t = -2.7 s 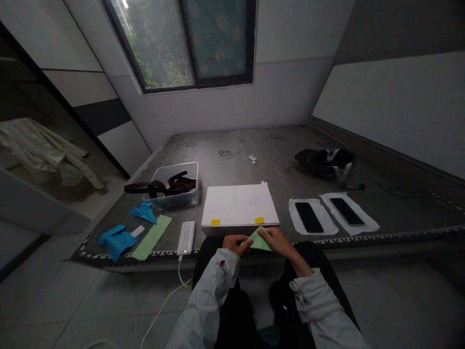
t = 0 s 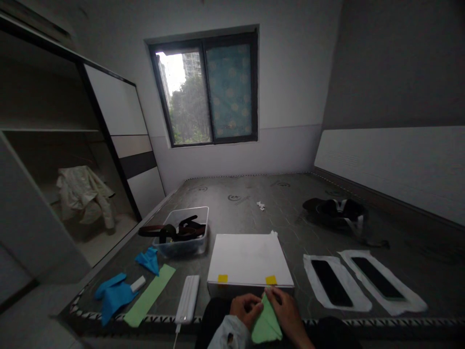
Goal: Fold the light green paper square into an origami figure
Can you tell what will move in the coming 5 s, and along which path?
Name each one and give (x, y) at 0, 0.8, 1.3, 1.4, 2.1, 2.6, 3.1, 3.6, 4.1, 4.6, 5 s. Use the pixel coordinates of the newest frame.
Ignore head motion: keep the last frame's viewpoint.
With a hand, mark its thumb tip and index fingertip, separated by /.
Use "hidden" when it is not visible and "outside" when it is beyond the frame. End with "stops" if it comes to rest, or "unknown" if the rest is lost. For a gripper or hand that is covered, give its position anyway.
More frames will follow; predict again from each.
folded light green origami paper: (267, 322) (267, 322) (253, 299) (253, 301) (257, 298) (254, 288) (254, 293) (256, 291) (254, 304) (253, 302) (254, 306)
left hand: (262, 305)/(262, 304) (262, 309)/(263, 308) (245, 286)/(246, 290) (246, 287)/(247, 290) (255, 294)/(253, 294) (253, 292)/(251, 285) (253, 292)/(250, 285) (257, 298)/(253, 284) (250, 302)/(255, 294) (246, 299)/(247, 281) (248, 305)/(253, 286)
right hand: (265, 288)/(263, 299) (265, 287)/(264, 296) (256, 299)/(254, 300) (258, 294)/(255, 300) (262, 289)/(266, 282) (254, 299)/(251, 283) (255, 299)/(250, 286) (257, 300)/(252, 282) (257, 304)/(252, 283) (265, 309)/(254, 284) (263, 310)/(252, 287)

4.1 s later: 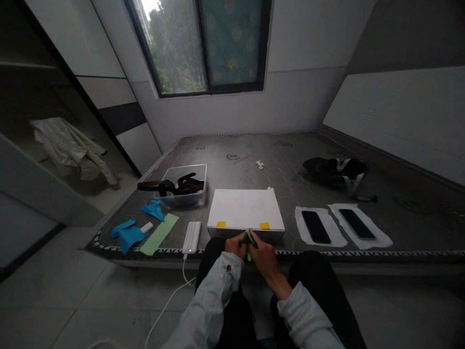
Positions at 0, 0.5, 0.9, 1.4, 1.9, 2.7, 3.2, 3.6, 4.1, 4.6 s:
left hand: (246, 241)/(251, 236) (242, 239)/(244, 227) (243, 243)/(249, 230) (249, 242)/(247, 227) (243, 242)/(246, 239) (242, 241)/(244, 232) (243, 241)/(245, 231) (248, 246)/(249, 232) (242, 240)/(244, 232) (243, 240)/(246, 238)
right hand: (252, 243)/(248, 228) (258, 246)/(250, 228) (257, 247)/(248, 231) (253, 245)/(247, 227) (257, 249)/(245, 235) (254, 249)/(246, 237) (255, 251)/(247, 228) (254, 248)/(247, 231) (257, 252)/(246, 234) (255, 244)/(246, 230)

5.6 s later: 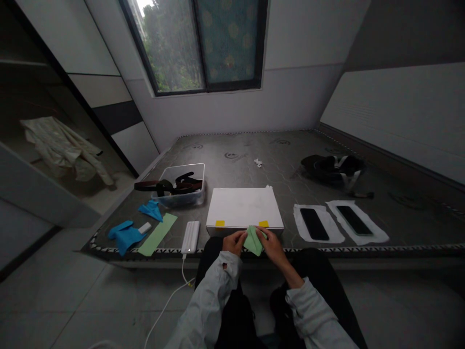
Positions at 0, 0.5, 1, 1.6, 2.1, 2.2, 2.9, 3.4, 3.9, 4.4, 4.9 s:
folded light green origami paper: (253, 242) (253, 244) (252, 243) (252, 236) (254, 238) (254, 238) (253, 236) (251, 235) (257, 236) (257, 235) (254, 232)
left hand: (246, 233)/(248, 232) (248, 236)/(249, 233) (250, 237)/(250, 235) (252, 241)/(251, 241) (246, 233)/(249, 243) (245, 232)/(248, 242) (244, 231)/(248, 236) (243, 231)/(242, 226) (257, 247)/(249, 227) (255, 244)/(252, 230) (253, 241)/(249, 231)
right hand: (256, 230)/(252, 226) (254, 231)/(252, 229) (253, 235)/(252, 236) (254, 233)/(252, 231) (260, 229)/(255, 234) (260, 229)/(255, 233) (255, 236)/(257, 220) (253, 251)/(251, 229) (260, 231)/(257, 221) (260, 234)/(258, 221) (263, 229)/(260, 224)

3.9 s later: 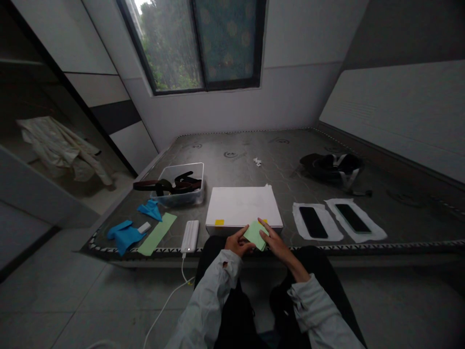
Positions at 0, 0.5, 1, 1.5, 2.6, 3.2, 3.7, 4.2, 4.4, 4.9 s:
folded light green origami paper: (256, 235) (256, 233) (254, 231) (251, 229) (249, 228) (250, 230) (249, 239) (254, 245) (253, 249) (259, 238)
left hand: (256, 245)/(248, 226) (254, 242)/(251, 229) (252, 240)/(249, 230) (252, 239)/(247, 227) (250, 238)/(248, 228) (253, 242)/(239, 219) (242, 229)/(242, 228) (247, 235)/(248, 235) (249, 235)/(251, 234) (257, 247)/(255, 237)
right hand: (259, 230)/(256, 220) (259, 233)/(257, 219) (262, 228)/(259, 223) (260, 231)/(257, 218) (258, 232)/(252, 225) (253, 237)/(250, 232) (253, 241)/(248, 235) (254, 238)/(252, 238) (253, 245)/(253, 248) (260, 232)/(256, 230)

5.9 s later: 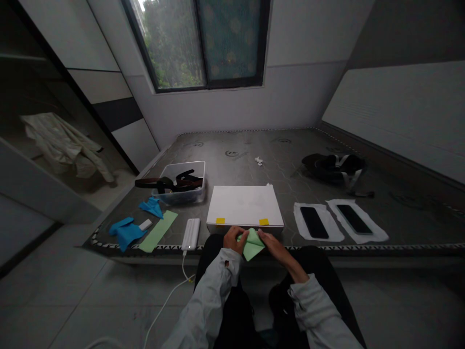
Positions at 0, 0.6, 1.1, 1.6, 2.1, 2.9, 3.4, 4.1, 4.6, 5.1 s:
folded light green origami paper: (252, 244) (252, 245) (252, 247) (255, 243) (253, 240) (255, 262) (258, 244) (252, 236) (250, 234) (251, 233)
left hand: (246, 231)/(246, 234) (249, 232)/(247, 231) (251, 235)/(249, 233) (249, 235)/(248, 231) (247, 232)/(246, 228) (257, 259)/(259, 253) (254, 237)/(253, 236) (250, 232)/(251, 234) (245, 228)/(246, 229) (249, 232)/(250, 235)
right hand: (257, 232)/(249, 234) (254, 236)/(247, 230) (255, 231)/(247, 231) (252, 238)/(250, 235) (258, 233)/(252, 228) (254, 244)/(245, 244) (259, 231)/(258, 228) (256, 242)/(251, 235) (255, 239)/(251, 232) (256, 231)/(253, 233)

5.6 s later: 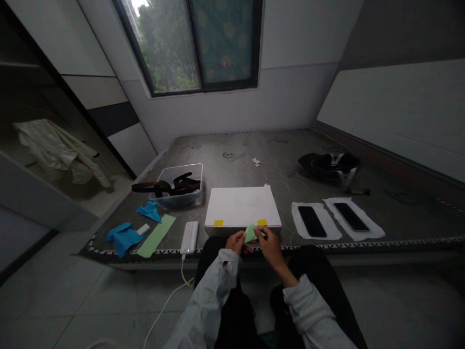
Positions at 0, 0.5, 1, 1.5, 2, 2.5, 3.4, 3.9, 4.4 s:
left hand: (247, 233)/(251, 237) (246, 231)/(249, 236) (254, 236)/(256, 234) (250, 231)/(255, 235) (247, 233)/(243, 238) (243, 231)/(239, 236) (248, 234)/(245, 237) (251, 237)/(243, 229) (250, 235)/(244, 233)
right hand: (256, 228)/(254, 231) (255, 229)/(251, 225) (260, 226)/(254, 222) (259, 226)/(255, 221) (257, 227)/(254, 222) (253, 231)/(252, 225) (258, 227)/(262, 229) stops

